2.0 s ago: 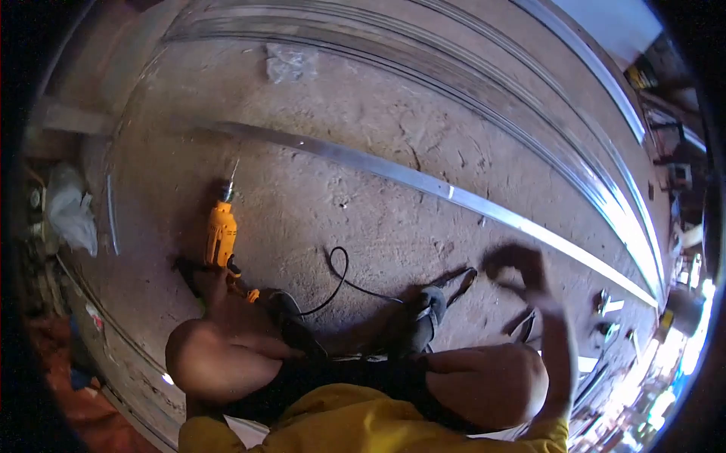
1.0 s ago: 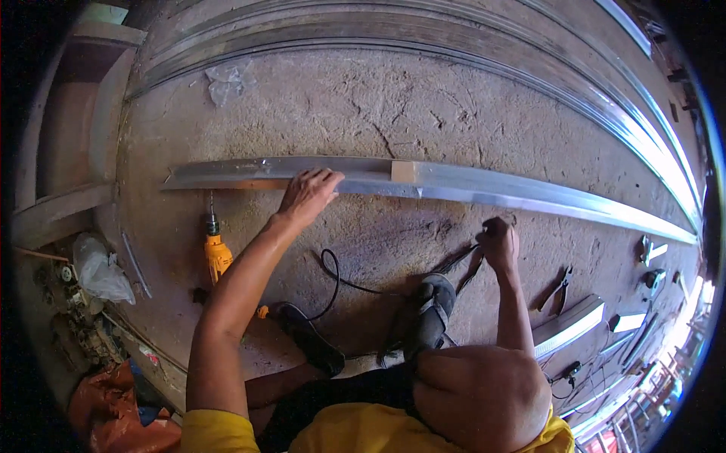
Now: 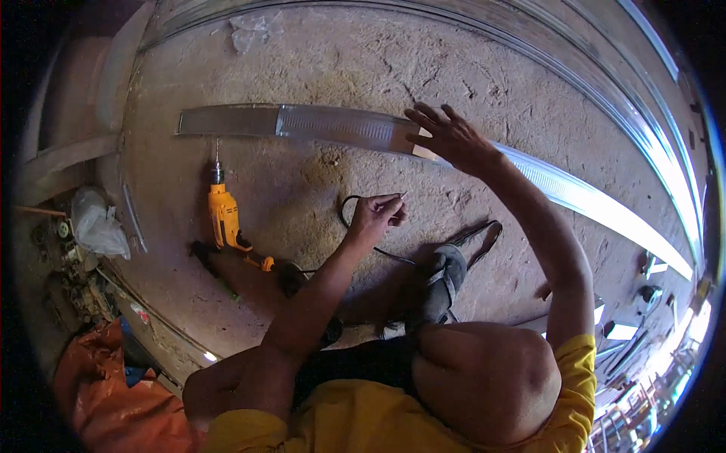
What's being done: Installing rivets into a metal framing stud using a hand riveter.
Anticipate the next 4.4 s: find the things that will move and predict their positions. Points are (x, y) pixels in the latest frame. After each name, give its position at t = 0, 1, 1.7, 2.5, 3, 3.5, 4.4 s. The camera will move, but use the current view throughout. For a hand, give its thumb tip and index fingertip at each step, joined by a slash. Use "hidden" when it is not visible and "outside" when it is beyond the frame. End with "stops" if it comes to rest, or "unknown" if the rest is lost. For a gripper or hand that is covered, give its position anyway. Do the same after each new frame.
small wooden block: (423, 145) (406, 138) (389, 135) (491, 100) stops
small silver blind rivet: (403, 197) (412, 185) (423, 170) (424, 171) (430, 157) (432, 160) (426, 170)
left hand: (399, 201)/(406, 202) (408, 193)/(411, 194) (422, 179)/(424, 179) (420, 179)/(423, 178) (431, 169)/(432, 173) (430, 167)/(434, 170) (421, 174)/(423, 178)
right hand: (431, 146)/(413, 134) (408, 140)/(395, 134) (396, 135)/(383, 125) (443, 171)/(444, 160) (447, 159)/(453, 155) (446, 162)/(453, 157) (436, 167)/(440, 156)

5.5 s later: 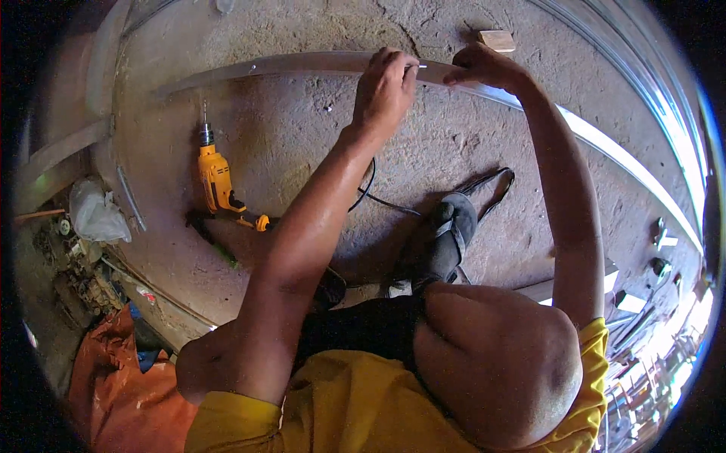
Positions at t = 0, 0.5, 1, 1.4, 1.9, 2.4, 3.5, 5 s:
hand riveter with green grips: (211, 238) (211, 238) (211, 238) (211, 238) (211, 238) (210, 235) (137, 172) (352, 93)
small silver blind rivet: (417, 67) (409, 71) (424, 74) (432, 75) (441, 76) (441, 76) (441, 76) hidden
left hand: (415, 70)/(411, 62) (403, 72)/(401, 66) (418, 72)/(417, 67) (430, 69)/(433, 68) (403, 68)/(399, 37) (206, 217)/(198, 217) (126, 187)/(159, 186) (371, 111)/(375, 145)
right hand: (448, 86)/(462, 75) (447, 89)/(469, 77) (446, 90)/(466, 74) (450, 90)/(465, 71) (451, 84)/(472, 78) (456, 87)/(468, 67) (456, 88)/(463, 59) (431, 82)/(429, 71)

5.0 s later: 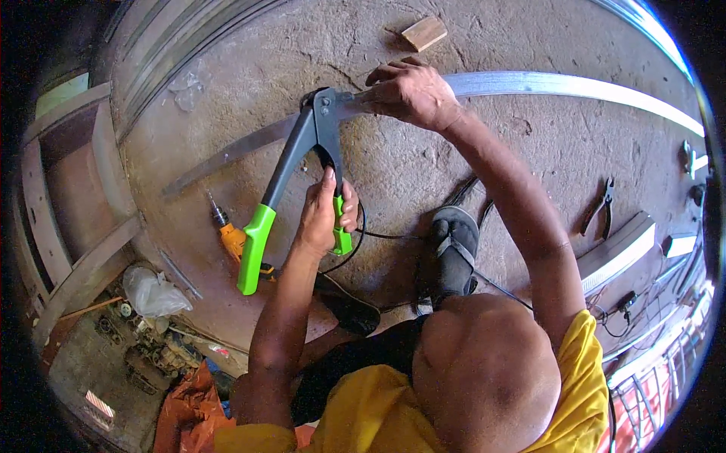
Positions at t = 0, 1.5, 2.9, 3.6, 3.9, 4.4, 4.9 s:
hand riveter with green grips: (306, 159) (307, 147) (311, 151) (307, 151) (304, 141) (307, 138) (305, 155)
left hand: (327, 170)/(345, 196) (325, 164)/(342, 192) (323, 163)/(336, 192) (319, 163)/(333, 191) (317, 162)/(334, 191) (317, 160)/(330, 189) (311, 182)/(317, 208)
right hand: (385, 105)/(379, 95) (374, 100)/(374, 90) (374, 95)/(373, 88) (372, 96)/(368, 89) stops

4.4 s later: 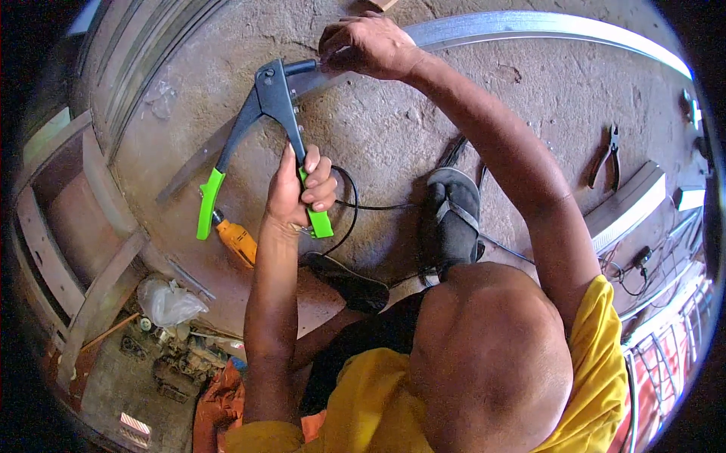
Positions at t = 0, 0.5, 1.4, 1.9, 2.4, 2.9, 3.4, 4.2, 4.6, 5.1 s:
long silver metal framing stud: (354, 60) (350, 60) (351, 62) (337, 64) (342, 64) (340, 63) (347, 67) stops
hand riveter with green grips: (269, 120) (269, 138) (273, 129) (279, 143) (269, 137) (260, 128) (290, 151) (281, 139) (295, 144) (246, 174)
left hand: (289, 141)/(307, 169) (283, 165)/(293, 191) (292, 146)/(315, 174) (299, 137)/(312, 169) (292, 133)/(300, 171) (285, 128)/(290, 165) (303, 144)/(306, 169) (275, 190)/(273, 192) (300, 243)/(253, 188) (247, 250)/(195, 210)
right hand: (333, 64)/(329, 56) (335, 65)/(331, 56) (336, 70)/(334, 60) (336, 65)/(325, 50) (355, 47)/(329, 37) (345, 67)/(335, 54) (355, 63)/(347, 43) (322, 173)/(335, 185) (312, 172)/(315, 167) (291, 177)/(304, 209)

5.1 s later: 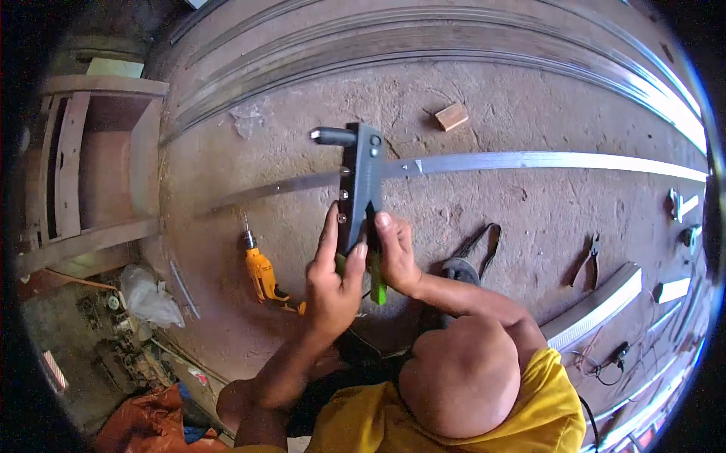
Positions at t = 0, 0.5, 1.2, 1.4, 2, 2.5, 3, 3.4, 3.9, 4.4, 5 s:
hand riveter with green grips: (361, 198) (351, 194) (359, 226) (370, 225) (374, 219) (374, 217) (373, 216) (378, 206) (371, 207) (383, 205) (395, 209)
left hand: (345, 242)/(322, 200) (344, 248)/(327, 210) (388, 296)/(339, 211) (382, 278)/(362, 214) (364, 253)/(377, 227) (363, 249)/(375, 226) (362, 243)/(375, 224) (376, 225)/(380, 218) (377, 211)/(382, 203) (403, 196)/(386, 202) (415, 202)/(397, 211)
right hand: (385, 214)/(375, 242) (410, 200)/(385, 182) (366, 236)/(366, 197) (390, 210)/(382, 190) (415, 172)/(396, 175) (406, 170)/(395, 173) (405, 169)/(396, 173) (414, 187)/(395, 190) (380, 236)/(364, 244) (392, 226)/(365, 240) (368, 278)/(396, 236)

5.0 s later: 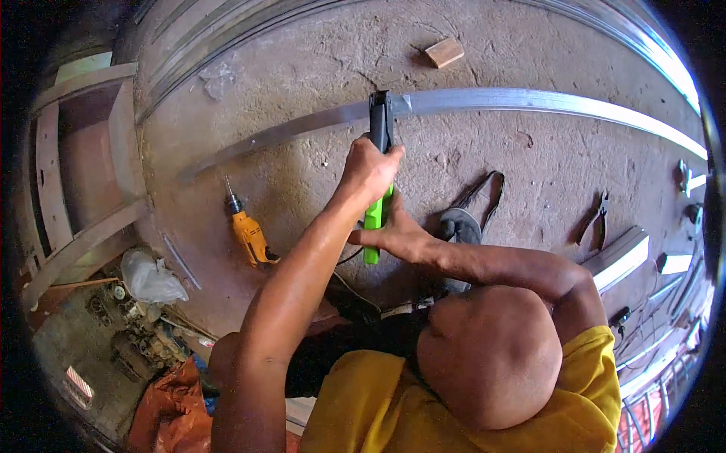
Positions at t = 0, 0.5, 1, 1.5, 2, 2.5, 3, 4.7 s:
long silver metal framing stud: (413, 103) (413, 103) (414, 97) (411, 102) (410, 102) (415, 106) (408, 101) (392, 107)
hand riveter with green grips: (379, 159) (398, 153) (398, 139) (389, 161) (374, 169) (358, 161) (357, 161) (418, 152)
left hand: (402, 149)/(382, 161) (428, 154)/(396, 147) (415, 144)/(397, 143) (402, 205)/(386, 181) (383, 198)/(367, 176) (361, 184)/(352, 167) (359, 192)/(348, 159) (425, 208)/(413, 166)
right hand: (354, 239)/(383, 188) (382, 209)/(398, 179) (387, 198)/(394, 191) (387, 223)/(386, 199) (378, 200)/(370, 198) (350, 198)/(341, 202) (370, 194)/(353, 185) (426, 140)/(422, 159)

